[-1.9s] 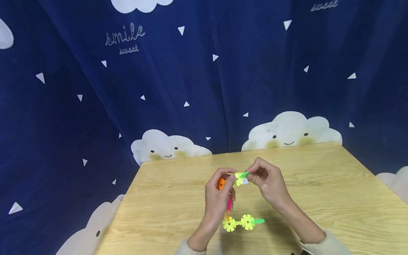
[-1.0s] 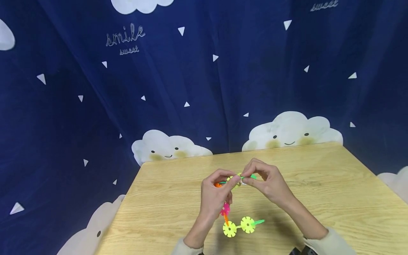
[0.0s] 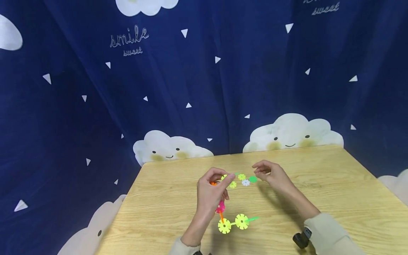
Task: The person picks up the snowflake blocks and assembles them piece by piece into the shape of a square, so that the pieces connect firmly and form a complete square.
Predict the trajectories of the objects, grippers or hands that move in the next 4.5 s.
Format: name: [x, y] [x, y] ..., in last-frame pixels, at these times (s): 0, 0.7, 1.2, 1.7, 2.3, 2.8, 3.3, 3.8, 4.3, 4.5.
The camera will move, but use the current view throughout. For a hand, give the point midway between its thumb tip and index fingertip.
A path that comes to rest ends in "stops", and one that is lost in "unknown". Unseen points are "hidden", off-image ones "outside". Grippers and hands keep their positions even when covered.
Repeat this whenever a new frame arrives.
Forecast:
light green snowflake block: [253, 179] [253, 180] [257, 184] [262, 187] [254, 190] [246, 168] [244, 171] stops
right hand: [255, 170] [253, 181] [255, 182] [259, 189] [253, 188] [247, 166] [245, 168] [243, 170] stops

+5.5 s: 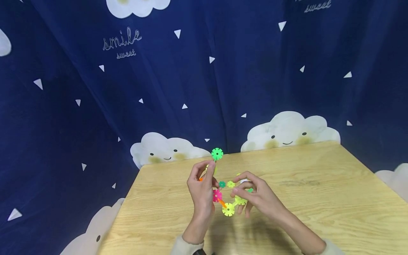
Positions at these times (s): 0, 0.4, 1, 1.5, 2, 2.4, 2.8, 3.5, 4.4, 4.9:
multicolored snowflake block assembly: [220, 196] [226, 198] [229, 202] [223, 200] [218, 201] [207, 200] [200, 198] [218, 200] [226, 204] [228, 206]
light green snowflake block: [217, 154] [224, 164] [218, 166] [209, 165] [205, 166] [194, 166] [185, 166] [203, 165] [213, 167] [215, 169]
white snowflake block: [243, 182] [243, 182] [243, 182] [243, 182] [243, 182] [244, 183] [245, 183] [238, 167] [223, 171] [225, 173]
left hand: [215, 162] [220, 168] [219, 165] [210, 163] [206, 164] [194, 164] [186, 165] [204, 163] [213, 163] [217, 166]
right hand: [235, 186] [240, 181] [240, 180] [247, 171] [247, 178] [244, 179] [245, 182] [241, 163] [229, 170] [230, 174]

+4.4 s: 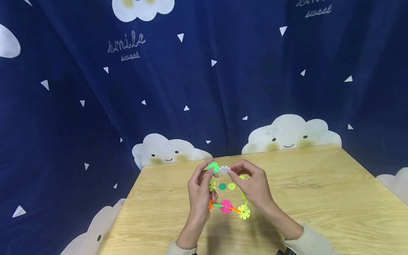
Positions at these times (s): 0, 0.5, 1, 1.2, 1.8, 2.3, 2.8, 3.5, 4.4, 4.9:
multicolored snowflake block assembly: [226, 205] [228, 207] [227, 210] [226, 210] [229, 214] [228, 218] [220, 207] [210, 203] [210, 202] [213, 204]
light green snowflake block: [214, 168] [215, 170] [216, 170] [216, 170] [218, 173] [211, 178] [197, 173] [183, 172] stops
white snowflake block: [224, 170] [225, 171] [225, 172] [225, 172] [225, 172] [223, 176] [208, 173] [194, 170] stops
yellow snowflake block: [231, 186] [231, 186] [231, 186] [231, 186] [231, 186] [231, 186] [231, 186] [231, 186] [232, 189] [237, 195]
left hand: [214, 164] [217, 167] [218, 168] [218, 168] [219, 168] [223, 174] [208, 167] [193, 165] stops
right hand: [230, 171] [230, 175] [230, 176] [230, 176] [230, 174] [225, 178] [235, 167] [240, 182] [234, 191] [237, 197]

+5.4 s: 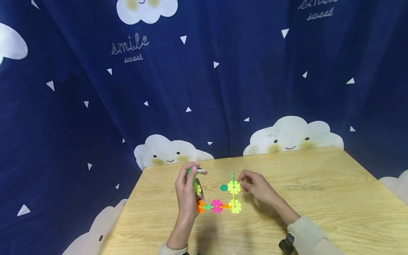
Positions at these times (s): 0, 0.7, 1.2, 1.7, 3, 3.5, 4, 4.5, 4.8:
multicolored snowflake block assembly: [217, 205] [222, 207] [228, 206] [231, 208] [237, 215] [234, 218] [219, 213] [195, 208] [190, 208]
light green snowflake block: [189, 171] [196, 172] [201, 172] [206, 172] [211, 180] [209, 183] [191, 179] [165, 182] [159, 183]
white snowflake block: [201, 171] [207, 172] [213, 171] [218, 172] hidden hidden hidden hidden hidden
yellow snowflake block: [244, 186] [232, 163] [229, 167] [227, 171] [228, 176] [226, 176] [208, 171] [181, 172] [174, 173]
left hand: [199, 166] [206, 167] [212, 167] [216, 167] [221, 172] [224, 172] [206, 168] [179, 169] [172, 170]
right hand: [241, 184] [237, 161] [234, 166] [231, 169] [230, 174] [227, 173] [238, 164] [232, 186] [227, 188]

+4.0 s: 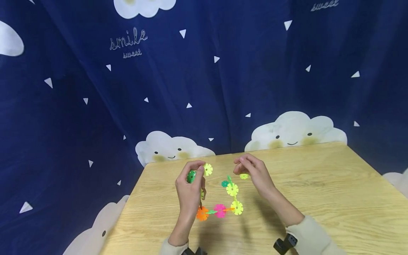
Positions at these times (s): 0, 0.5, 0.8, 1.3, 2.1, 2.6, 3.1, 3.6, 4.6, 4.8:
multicolored snowflake block assembly: [220, 210] [196, 205] [191, 205] [190, 205] [208, 204] [224, 206] [232, 207] [237, 211] [239, 215] [240, 216]
light green snowflake block: [192, 176] [166, 179] [159, 180] [159, 179] [178, 175] [196, 172] [205, 171] [210, 172] [214, 176] [215, 176]
yellow snowflake block: [208, 169] [181, 170] [174, 171] [174, 170] [194, 167] [212, 166] [223, 166] [228, 167] [232, 172] [232, 172]
dark green snowflake block: [225, 183] [225, 183] [225, 184] [228, 189] [241, 195] [240, 170] [242, 163] [243, 165] [238, 169] [239, 169]
left hand: [206, 165] [179, 166] [173, 167] [172, 166] [193, 162] [212, 161] [221, 160] [227, 162] [231, 167] [231, 167]
right hand: [239, 160] [234, 182] [228, 184] [227, 189] [241, 192] [243, 168] [245, 161] [244, 165] [240, 170] [241, 170]

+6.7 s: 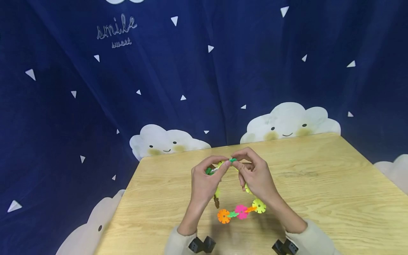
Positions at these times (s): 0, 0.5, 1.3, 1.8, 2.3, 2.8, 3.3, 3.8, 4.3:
multicolored snowflake block assembly: [241, 210] [241, 207] [240, 207] [238, 206] [239, 207] [240, 199] [240, 195] [240, 196] [234, 196]
light green snowflake block: [210, 171] [209, 171] [211, 172] [212, 174] [212, 175] [217, 167] [219, 163] [220, 164] [211, 161]
white snowflake block: [215, 169] [214, 169] [215, 171] [219, 169] [222, 167] [225, 166] [228, 161] [228, 164] [219, 159]
yellow snowflake block: [221, 164] [219, 164] [221, 165] [228, 171] [228, 172] [234, 164] [236, 161] [236, 165] [227, 159]
dark green snowflake block: [233, 160] [232, 160] [233, 161] [235, 168] [236, 170] [243, 163] [246, 161] [246, 166] [236, 158]
left hand: [231, 161] [230, 159] [231, 161] [231, 163] [230, 164] [228, 162] [226, 162] [224, 163] [216, 158]
right hand: [234, 160] [237, 155] [239, 151] [239, 152] [241, 154] [251, 147] [257, 145] [254, 147] [248, 152]

